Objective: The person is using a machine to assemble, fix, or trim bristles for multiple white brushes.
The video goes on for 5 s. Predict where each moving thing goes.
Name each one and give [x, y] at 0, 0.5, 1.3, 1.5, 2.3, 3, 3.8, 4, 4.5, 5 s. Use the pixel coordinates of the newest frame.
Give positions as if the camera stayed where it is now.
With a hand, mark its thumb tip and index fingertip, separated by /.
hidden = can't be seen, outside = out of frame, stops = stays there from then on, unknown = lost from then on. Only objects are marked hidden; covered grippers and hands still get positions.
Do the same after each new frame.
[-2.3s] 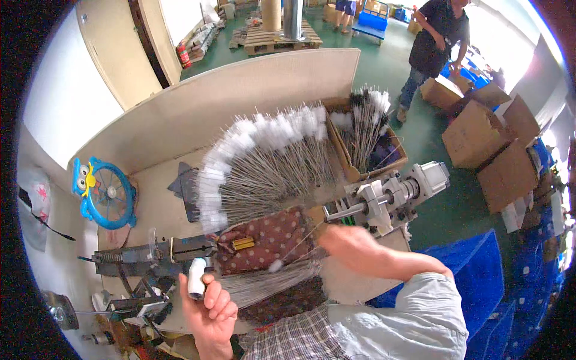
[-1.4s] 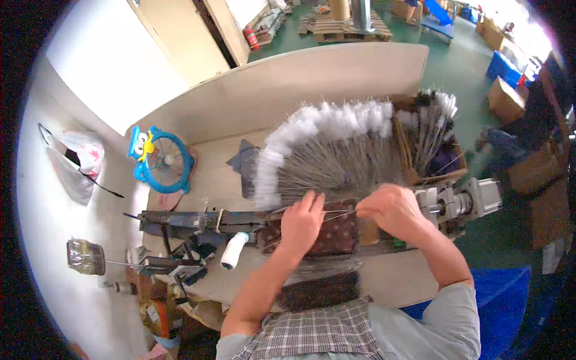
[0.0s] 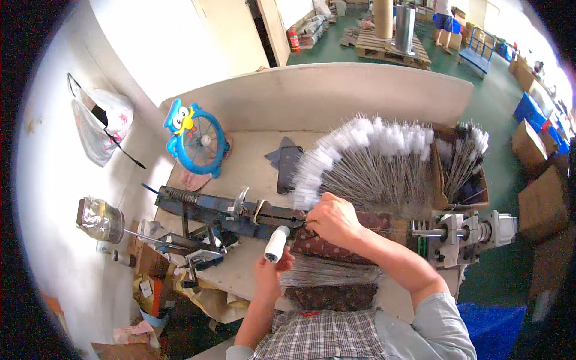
white lever handle: [276, 244] [311, 247] [304, 245] stops
small yellow grooved tool: hidden hidden [328, 242] [332, 243] [357, 226] [325, 223] [315, 223] stops
thin wire brush stem: [378, 229] [387, 229] [393, 229] stops
white bristle tuft: hidden hidden [222, 250] [228, 247] [351, 223] [314, 221] stops
left hand: [281, 249]/[289, 247] [315, 240]/[312, 249] [229, 251]/[235, 254] [226, 250]/[231, 252] [344, 231]/[348, 232] [312, 226]/[322, 232] [313, 227]/[315, 228] stops
right hand: [311, 225]/[315, 223] [322, 226]/[321, 222] [331, 246]/[331, 239] [338, 247]/[337, 240] [366, 232]/[364, 223] [326, 222]/[328, 218] [328, 234]/[324, 222] [335, 232]/[329, 221] [327, 234]/[324, 220] [327, 231]/[327, 217]

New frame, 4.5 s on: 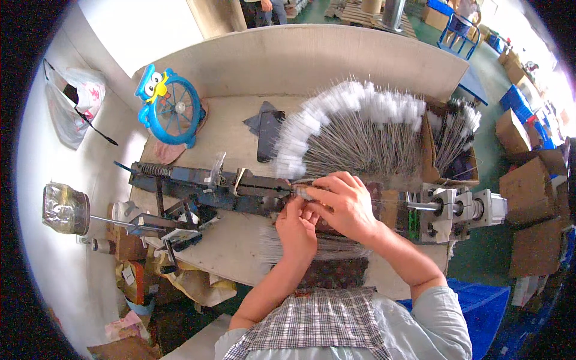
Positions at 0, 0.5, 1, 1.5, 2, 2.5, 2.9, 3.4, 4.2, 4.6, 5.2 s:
white lever handle: [292, 219] [292, 219] [292, 219] [292, 219] [292, 219] [301, 221] [240, 214] [240, 214] [246, 217] [264, 215] [287, 219]
small yellow grooved tool: [304, 193] [305, 192] [313, 196] [308, 205] [308, 205] [308, 205] [308, 205] [308, 205] hidden hidden [306, 207]
thin wire brush stem: hidden hidden hidden hidden [331, 241] [333, 240] [397, 161] [359, 162] [360, 196] [371, 199] [339, 198]
white bristle tuft: [301, 193] [303, 192] [321, 195] [321, 195] [321, 195] [321, 195] [321, 195] [321, 195] hidden hidden hidden
left hand: [297, 198]/[300, 198] [300, 197]/[303, 197] [281, 199]/[301, 194] [285, 220]/[293, 207] [155, 256]/[159, 254] [303, 220]/[305, 219] [294, 247]/[309, 251] [357, 196]/[358, 195] [244, 212]/[258, 220] [255, 207]/[265, 208] [302, 219]/[299, 218]
right hand: [316, 206]/[313, 190] [316, 204]/[316, 187] [338, 206]/[337, 193] [355, 238]/[355, 235] [377, 239]/[374, 238] [377, 245]/[370, 236] [432, 204]/[428, 194] [396, 192]/[395, 186] [286, 197]/[290, 193] [301, 196]/[303, 194] [320, 225]/[317, 220]

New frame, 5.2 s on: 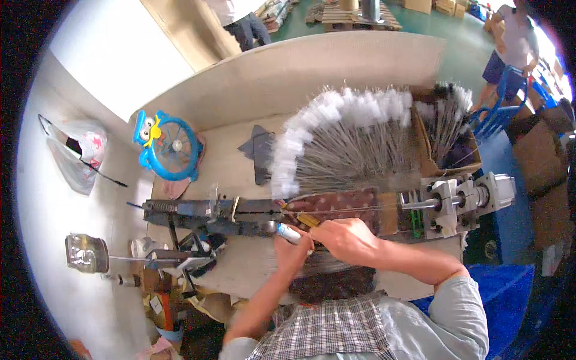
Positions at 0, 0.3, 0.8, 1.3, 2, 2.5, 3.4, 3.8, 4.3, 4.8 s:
small yellow grooved tool: [308, 220] [316, 226] [328, 233] [332, 220] [318, 203] [312, 209] [302, 208] stops
white bristle tuft: hidden hidden [222, 246] [231, 249] [301, 206] stops
left hand: [306, 232]/[303, 231] [266, 239]/[266, 238] [217, 251]/[225, 252] [232, 252]/[236, 253] [302, 214]/[306, 215] [291, 212]/[310, 213] [303, 214]/[302, 210] [298, 215]/[301, 213] [306, 214]/[304, 209] [300, 213]/[302, 214]
right hand: [322, 237]/[319, 232] [320, 229]/[317, 220] [333, 236]/[327, 227] [342, 222]/[334, 212] [329, 208]/[329, 201] [311, 209]/[313, 201] [319, 216]/[314, 206] [315, 219]/[308, 207] [320, 219]/[315, 205] [313, 218]/[307, 205]

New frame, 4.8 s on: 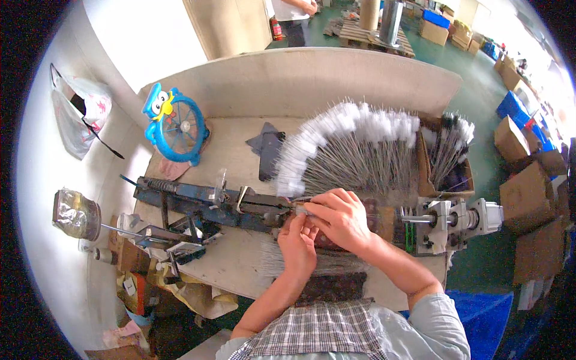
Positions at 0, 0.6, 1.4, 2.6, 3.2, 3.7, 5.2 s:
white lever handle: [296, 236] [296, 236] [296, 236] [296, 236] [297, 239] [253, 230] [248, 233]
thin wire brush stem: hidden hidden hidden [320, 258] [329, 253] [327, 253] [358, 218]
left hand: [301, 215]/[302, 216] [297, 215]/[299, 218] [303, 215]/[303, 211] [153, 266]/[162, 265] [277, 243]/[281, 239] [254, 243]/[275, 254] [242, 228]/[263, 236]
right hand: [314, 221]/[311, 207] [314, 219]/[313, 209] [318, 221]/[316, 208] [369, 257]/[367, 254] [379, 254]/[374, 252] [376, 258]/[373, 251] [294, 214]/[298, 211]

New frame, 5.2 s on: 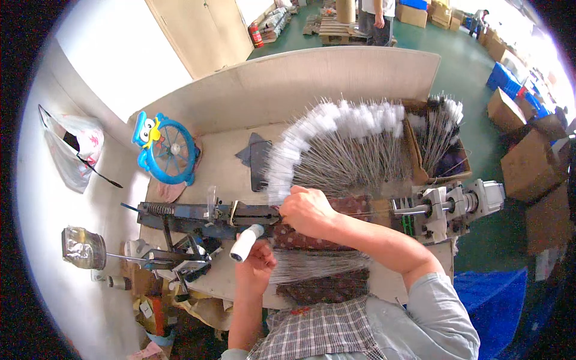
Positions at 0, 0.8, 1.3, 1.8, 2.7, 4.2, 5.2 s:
white lever handle: [246, 243] [284, 238] [292, 240] stops
small yellow grooved tool: hidden [301, 219] [311, 233] [323, 209] [297, 213] stops
thin wire brush stem: [356, 214] [378, 213] stops
white bristle tuft: hidden hidden [208, 255] [284, 240] [295, 211] [285, 216] [284, 215]
left hand: [240, 239]/[262, 244] [300, 243]/[293, 242] [209, 257]/[214, 260] [288, 244]/[292, 245] [291, 219]/[299, 225] [291, 222]/[297, 222] [299, 219]/[300, 216]
right hand: [289, 220]/[293, 216] [305, 230]/[305, 213] [315, 239]/[312, 229] [333, 212]/[330, 202] [304, 214]/[304, 208] [307, 225]/[301, 212] [309, 225]/[304, 212]

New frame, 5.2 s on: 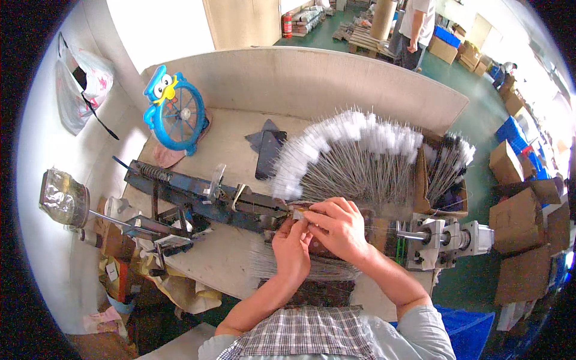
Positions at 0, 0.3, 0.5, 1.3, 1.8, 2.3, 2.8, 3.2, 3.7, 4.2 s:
white lever handle: [289, 239] [289, 239] [289, 239] [289, 239] [289, 239] [279, 227] [310, 249] [310, 249] [289, 240] [301, 244]
thin wire brush stem: hidden hidden hidden [304, 285] [319, 289] [327, 292] [377, 161] [378, 211] [373, 229] [365, 228]
white bristle tuft: [299, 215] [299, 214] [303, 217] [324, 219] [324, 219] [324, 219] [324, 219] hidden hidden hidden
left hand: [301, 220]/[302, 217] [300, 218]/[302, 216] [293, 219]/[301, 216] [205, 250]/[212, 247] [167, 262]/[174, 257] [259, 215]/[275, 226] [378, 236]/[378, 226] [365, 209]/[364, 205] [280, 238]/[293, 247] [292, 234]/[284, 247]
right hand: [311, 228]/[310, 215] [312, 225]/[310, 212] [325, 227]/[326, 213] [346, 299]/[347, 294] [370, 287]/[363, 282] [382, 285]/[379, 281] [403, 222]/[399, 208] [387, 220]/[387, 218] [303, 224]/[303, 218] [293, 215]/[298, 215]

